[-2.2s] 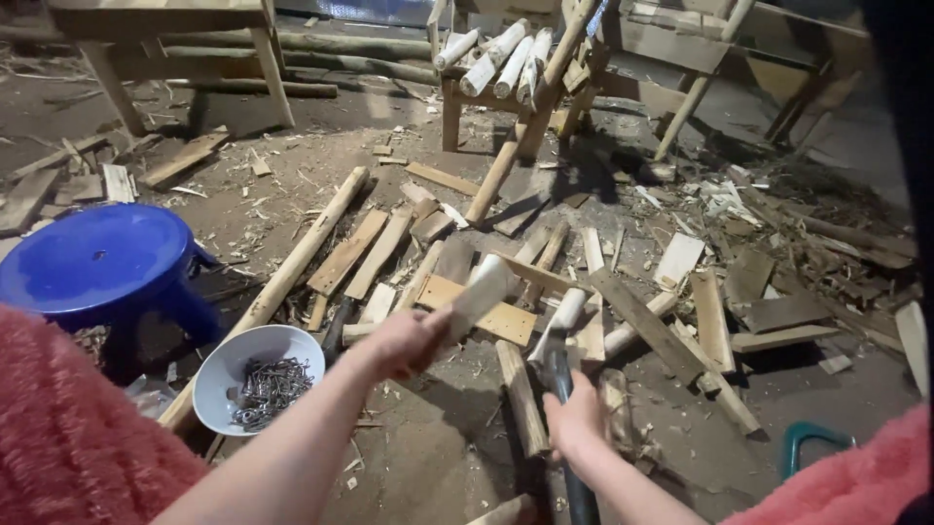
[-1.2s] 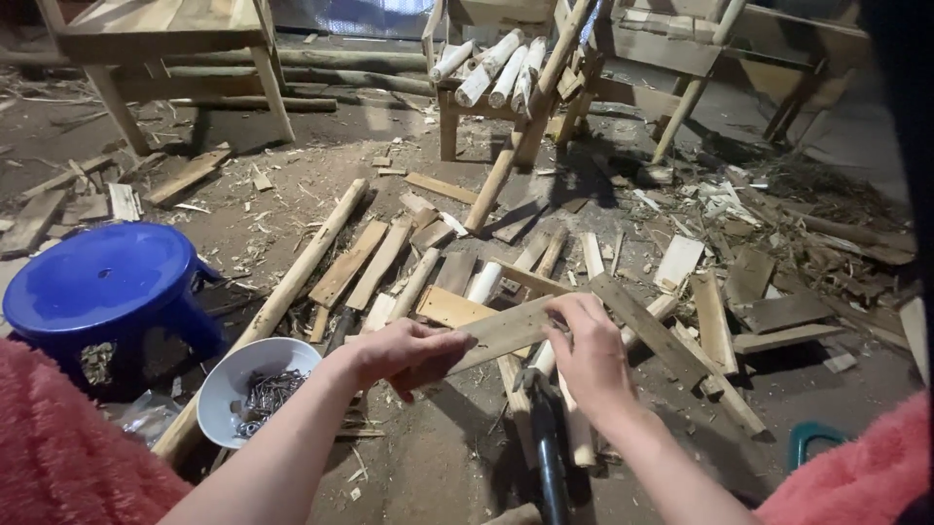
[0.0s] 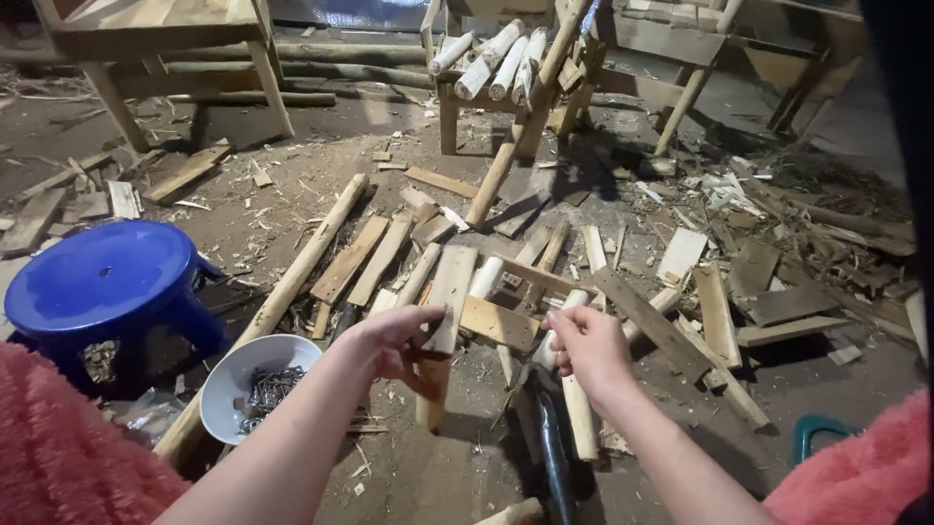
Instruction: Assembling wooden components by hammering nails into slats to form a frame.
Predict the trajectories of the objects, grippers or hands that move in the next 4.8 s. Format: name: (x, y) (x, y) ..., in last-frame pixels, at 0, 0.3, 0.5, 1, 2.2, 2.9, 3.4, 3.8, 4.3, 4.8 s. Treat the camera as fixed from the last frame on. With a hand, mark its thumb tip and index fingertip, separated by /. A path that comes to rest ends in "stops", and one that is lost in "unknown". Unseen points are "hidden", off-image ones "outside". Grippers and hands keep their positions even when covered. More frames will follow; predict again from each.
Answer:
wooden slat with attached round leg: (448, 302) (445, 315) (448, 319) (454, 312) (460, 317) (494, 312) (505, 308) (484, 325) (472, 329) (472, 331)
short round wooden leg: (511, 515) (511, 515) (511, 515) (511, 515) (511, 515) outside (387, 416) (414, 363) (420, 372) (401, 370)
left hand: (455, 313)/(451, 333) (449, 323)/(443, 347) (453, 322)/(450, 347) (462, 323)/(459, 342) (487, 326)/(486, 349) outside (394, 428)/(377, 430) (423, 358)/(412, 324) (435, 340)/(426, 314) (426, 345)/(414, 310)
right hand: (554, 317)/(548, 326) (558, 282)/(546, 294) (581, 268)/(556, 271) (501, 337)/(498, 342) (496, 377)/(493, 386) (511, 383)/(511, 385) (514, 380)/(507, 377) (516, 392)/(505, 395) (524, 398)/(513, 402) (520, 395)/(507, 395)

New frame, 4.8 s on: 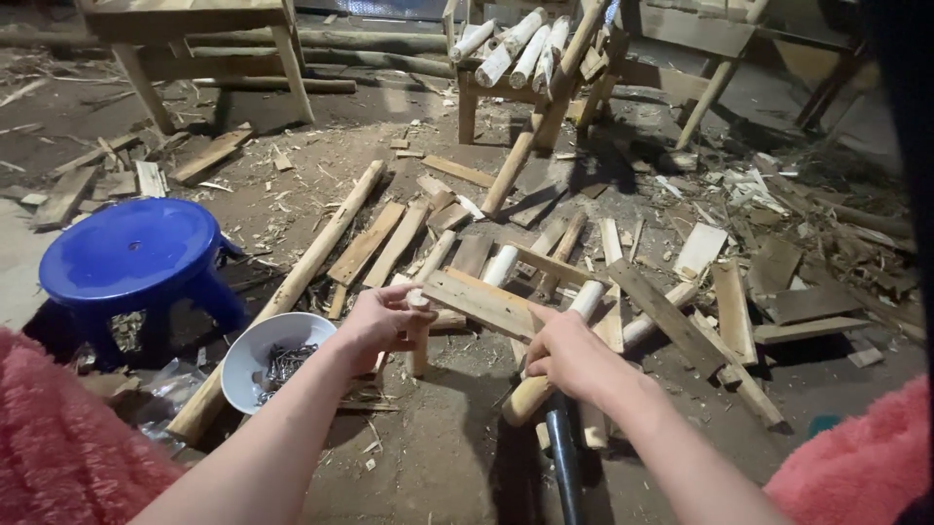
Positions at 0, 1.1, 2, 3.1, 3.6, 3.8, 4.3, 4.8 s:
wooden slat with attached round leg: (485, 308) (467, 314) (491, 333) (471, 325) (464, 327) (477, 332) stops
short round wooden leg: (417, 332) (408, 347) (409, 353) (403, 347) (393, 356) (392, 358) (420, 354) (406, 352)
left hand: (438, 321)/(427, 287) (389, 285)/(405, 304) (421, 302)/(419, 305) (422, 296)/(425, 304) (418, 301)/(425, 304) (414, 299)/(424, 299) (421, 286)/(430, 295) (432, 291)/(438, 298)
right hand: (530, 370)/(518, 371) (507, 374)/(497, 372) (544, 324)/(540, 331) (477, 291)/(473, 288) (433, 277)/(441, 276) (467, 264)/(473, 266) (497, 302)/(503, 307) (507, 302)/(514, 311)

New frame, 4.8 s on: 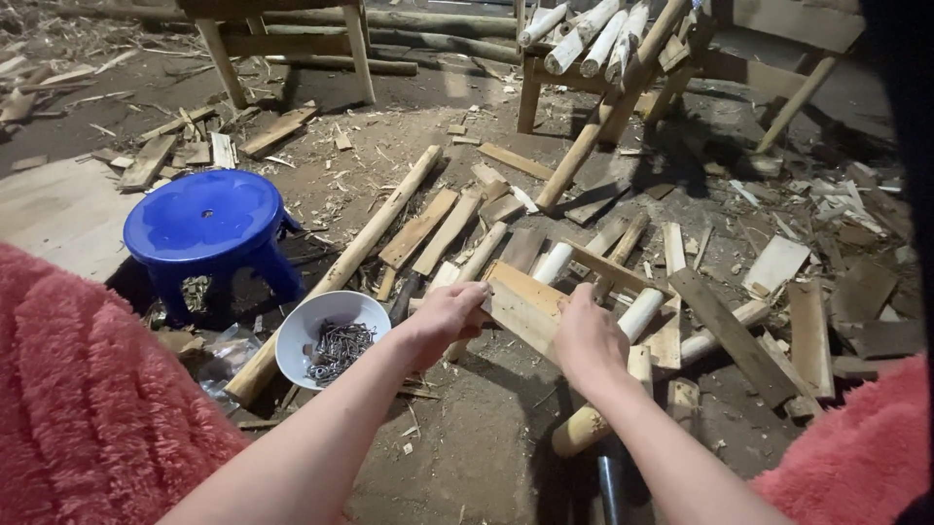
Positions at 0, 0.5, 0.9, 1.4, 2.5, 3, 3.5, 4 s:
wooden slat with attached round leg: (533, 324) (535, 333) (541, 346) (546, 345) (546, 345) (551, 349) (553, 351) (540, 342)
left hand: (489, 283)/(493, 291) (485, 284)/(493, 288) (476, 279)/(488, 300) (467, 289)/(487, 282) (462, 299)/(481, 278) (491, 306)/(498, 275) (486, 300)/(485, 259) (481, 298)/(483, 284)
right hand: (566, 303)/(572, 312) (522, 274)/(522, 273) (497, 290)/(494, 283) (498, 290)/(493, 283) (493, 286)/(496, 289) (499, 288)/(499, 287) (495, 288)/(496, 283) (496, 298)/(505, 288)

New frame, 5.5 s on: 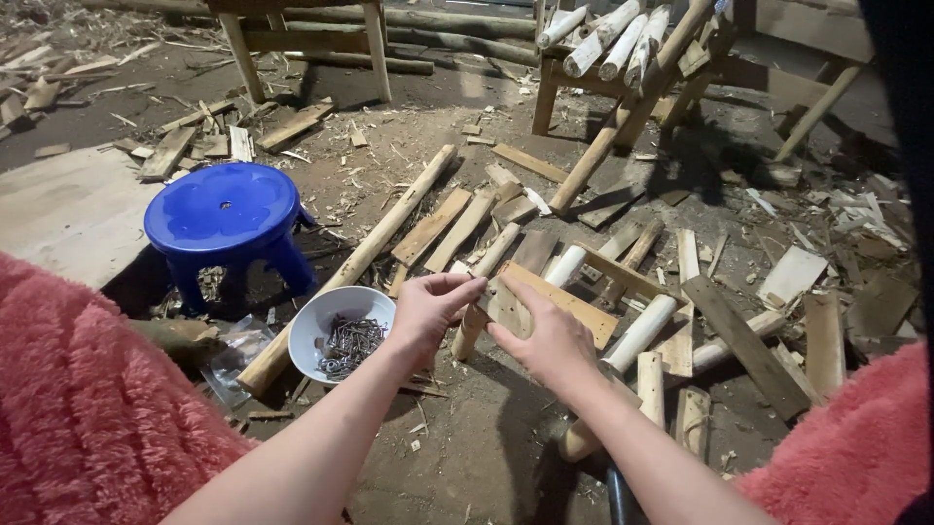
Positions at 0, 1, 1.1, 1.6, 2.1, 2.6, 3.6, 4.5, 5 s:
black claw hammer: (619, 496) (619, 496) (619, 496) (619, 496) (619, 496) (619, 496) (619, 496) (621, 477) (646, 447)
wooden slat with attached round leg: (537, 338) (538, 339) (538, 339) (537, 339) (534, 339) (535, 336) (536, 331) (560, 352) (564, 351)
left hand: (491, 284)/(478, 283) (490, 288)/(487, 279) (488, 289)/(487, 279) (489, 286)/(491, 281) (487, 283)/(490, 281) (490, 286)/(488, 277) (489, 288)/(489, 283) (494, 289)/(500, 280) (494, 288)/(500, 280)
right hand: (494, 330)/(503, 280) (494, 331)/(504, 278) (495, 331)/(503, 278) (497, 328)/(506, 279) (497, 328)/(505, 277) (497, 326)/(506, 275) (539, 280)/(547, 256) (600, 414)/(601, 425) (629, 405)/(631, 413)

